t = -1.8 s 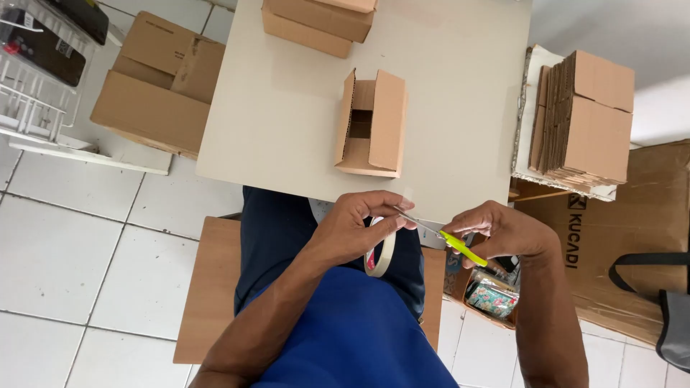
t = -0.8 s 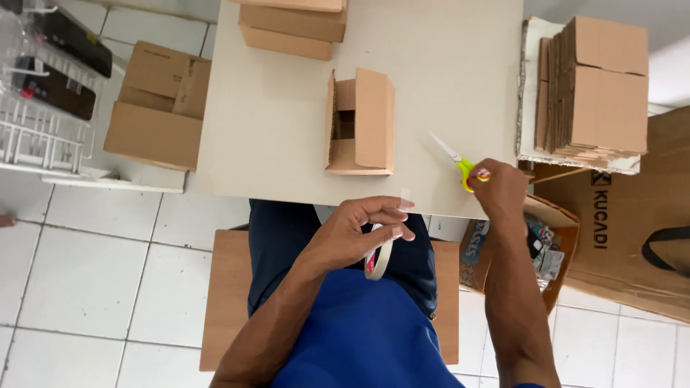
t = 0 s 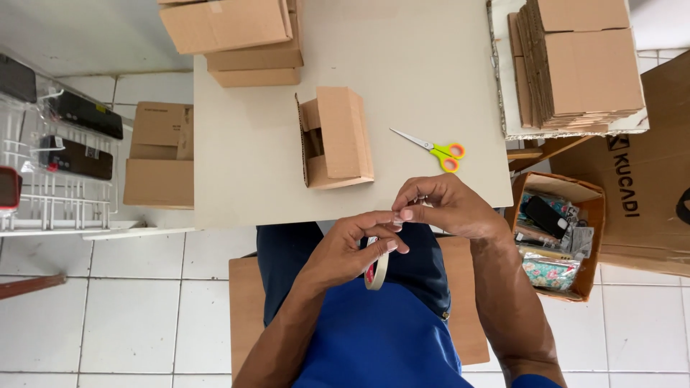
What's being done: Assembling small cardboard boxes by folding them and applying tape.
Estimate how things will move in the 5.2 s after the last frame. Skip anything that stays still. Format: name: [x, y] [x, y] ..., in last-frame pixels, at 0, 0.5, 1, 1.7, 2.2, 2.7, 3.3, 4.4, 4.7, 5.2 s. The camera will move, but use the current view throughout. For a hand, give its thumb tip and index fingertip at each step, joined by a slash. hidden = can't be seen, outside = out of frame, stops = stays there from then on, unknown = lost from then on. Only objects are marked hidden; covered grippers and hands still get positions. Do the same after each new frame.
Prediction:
small brown cardboard box: [335, 138] [335, 138] [335, 138] [337, 144] [347, 144] [344, 148] [346, 148] stops
roll of clear tape: [376, 264] [394, 238] [420, 214] [445, 125] stops
short strip of clear tape: [399, 216] hidden hidden hidden hidden hidden hidden [344, 155] stops
left hand: [395, 247]/[403, 220] [401, 211]/[394, 170] [419, 183]/[395, 124] [297, 138]/[292, 136] [313, 138]/[306, 137] [322, 148]/[303, 142] [326, 153]/[322, 144] [340, 162]/[339, 149] [337, 160]/[338, 152] [343, 159]/[344, 156]
right hand: [399, 217]/[395, 214] [458, 212]/[480, 176] [413, 239]/[443, 221] [437, 147]/[458, 117] [347, 158]/[377, 131] [384, 140]/[385, 136] [361, 153]/[350, 153] [350, 150]/[344, 154] [350, 153]/[343, 154] [355, 157]/[352, 155]

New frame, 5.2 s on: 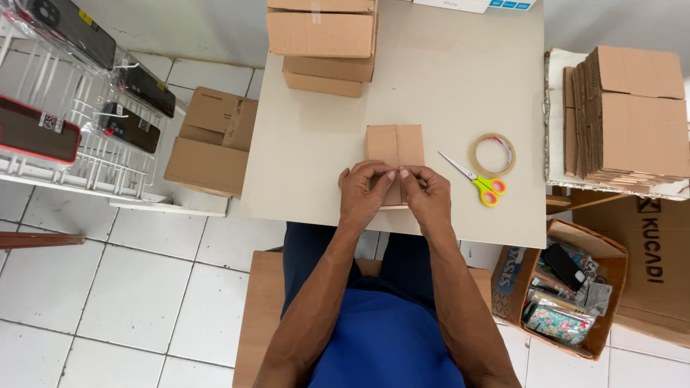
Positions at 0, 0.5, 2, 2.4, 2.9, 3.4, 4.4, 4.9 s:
left hand: [394, 172]/[395, 169] [391, 172]/[395, 166] [395, 183]/[395, 178] [397, 184]/[397, 182] [397, 191]/[394, 185] [396, 191]/[389, 185] [399, 193]/[400, 185] [399, 192]/[399, 186]
right hand: [404, 172]/[400, 170] [418, 169]/[410, 169] [412, 168]/[408, 170] [404, 168]/[405, 175] [402, 173]/[403, 177] [405, 172]/[403, 175] [406, 177]/[402, 172] [402, 178]/[424, 126]

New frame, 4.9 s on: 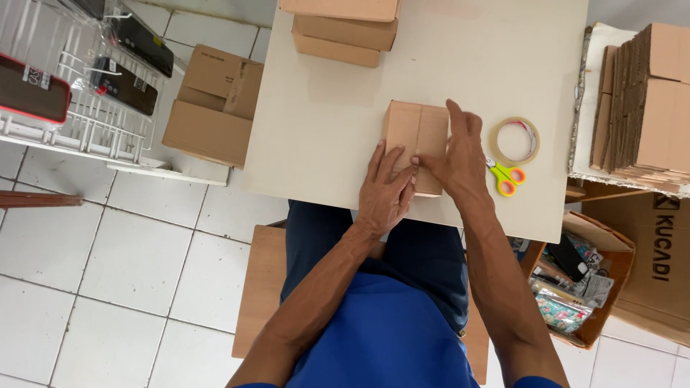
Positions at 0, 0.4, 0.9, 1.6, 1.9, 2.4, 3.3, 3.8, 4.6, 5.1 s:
small brown cardboard box: [415, 148] [415, 147] [417, 148] [414, 146] [418, 149] [420, 151] [416, 150] [415, 149] [423, 152] [422, 162]
short strip of clear tape: [415, 163] [415, 160] [418, 156] [418, 156] [418, 156] [424, 155] [436, 160] [446, 160] [453, 172] [439, 171]
left hand: [412, 177]/[412, 170] [412, 176]/[413, 169] [415, 177]/[417, 167] [400, 166]/[397, 142] [406, 168]/[401, 150] [409, 169]/[406, 156] [400, 164]/[401, 147] [404, 158]/[407, 145] [428, 161]/[439, 131] [422, 152]/[422, 142]
right hand: [417, 162]/[446, 105] [415, 151]/[433, 105] [423, 133]/[445, 99] [437, 151]/[445, 137] [431, 157]/[447, 142] [430, 153]/[426, 147] [450, 157]/[446, 156] [426, 179]/[451, 158] [463, 175]/[463, 173] [455, 171]/[447, 168]

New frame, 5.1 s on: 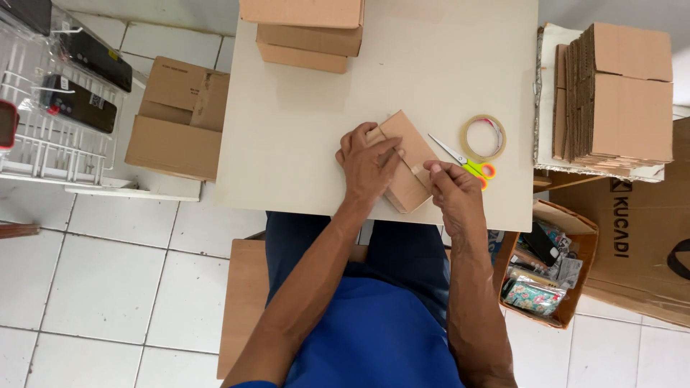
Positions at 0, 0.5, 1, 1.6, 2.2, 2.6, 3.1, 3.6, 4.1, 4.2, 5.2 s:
left hand: [399, 151]/[399, 142] [385, 163]/[399, 146] [409, 165]/[399, 144] [410, 165]/[398, 145] [409, 169]/[387, 126] [401, 165]/[382, 126] [391, 161]/[358, 122] [395, 172]/[366, 128] [408, 176]/[372, 126] [409, 176]/[371, 125] [394, 163]/[367, 123]
right hand: [433, 168]/[425, 165] [430, 169]/[417, 168] [431, 167]/[417, 165] [414, 159]/[433, 142] [411, 161]/[426, 141] [417, 165]/[431, 144] [435, 153]/[433, 143] [417, 176]/[429, 149] stops

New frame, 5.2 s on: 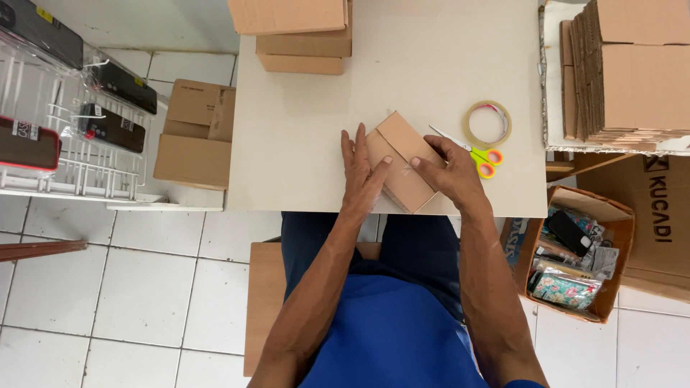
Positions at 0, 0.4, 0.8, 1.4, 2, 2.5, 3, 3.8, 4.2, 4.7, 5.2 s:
small brown cardboard box: [403, 162] [403, 161] [401, 158] [400, 165] [395, 175] [365, 151] [350, 152] [335, 103] outside outside outside
left hand: [389, 158]/[361, 123] [373, 195]/[392, 146] [389, 193]/[402, 149] [392, 162]/[380, 141] [404, 186]/[377, 159] [371, 152]/[352, 137] [325, 147]/[325, 132] [249, 106]/[246, 76] outside outside outside
right hand: [412, 166]/[424, 140] [423, 148]/[426, 139] [451, 137]/[433, 134] [415, 188]/[425, 130] [404, 179]/[418, 140] [371, 217]/[419, 151] [356, 213]/[372, 173] [348, 179]/[370, 113] [300, 15]/outside outside [329, 6]/outside

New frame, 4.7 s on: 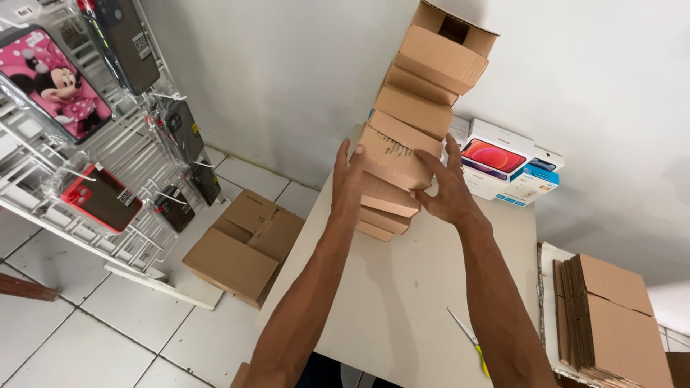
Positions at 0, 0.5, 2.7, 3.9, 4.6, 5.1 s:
left hand: [359, 142]/[346, 141] [376, 150]/[352, 147] [404, 320]/[397, 304] [403, 318]/[397, 303] [400, 321]/[392, 307] [382, 324]/[383, 320]
right hand: [412, 195]/[416, 153] [412, 201]/[425, 143] outside outside unknown

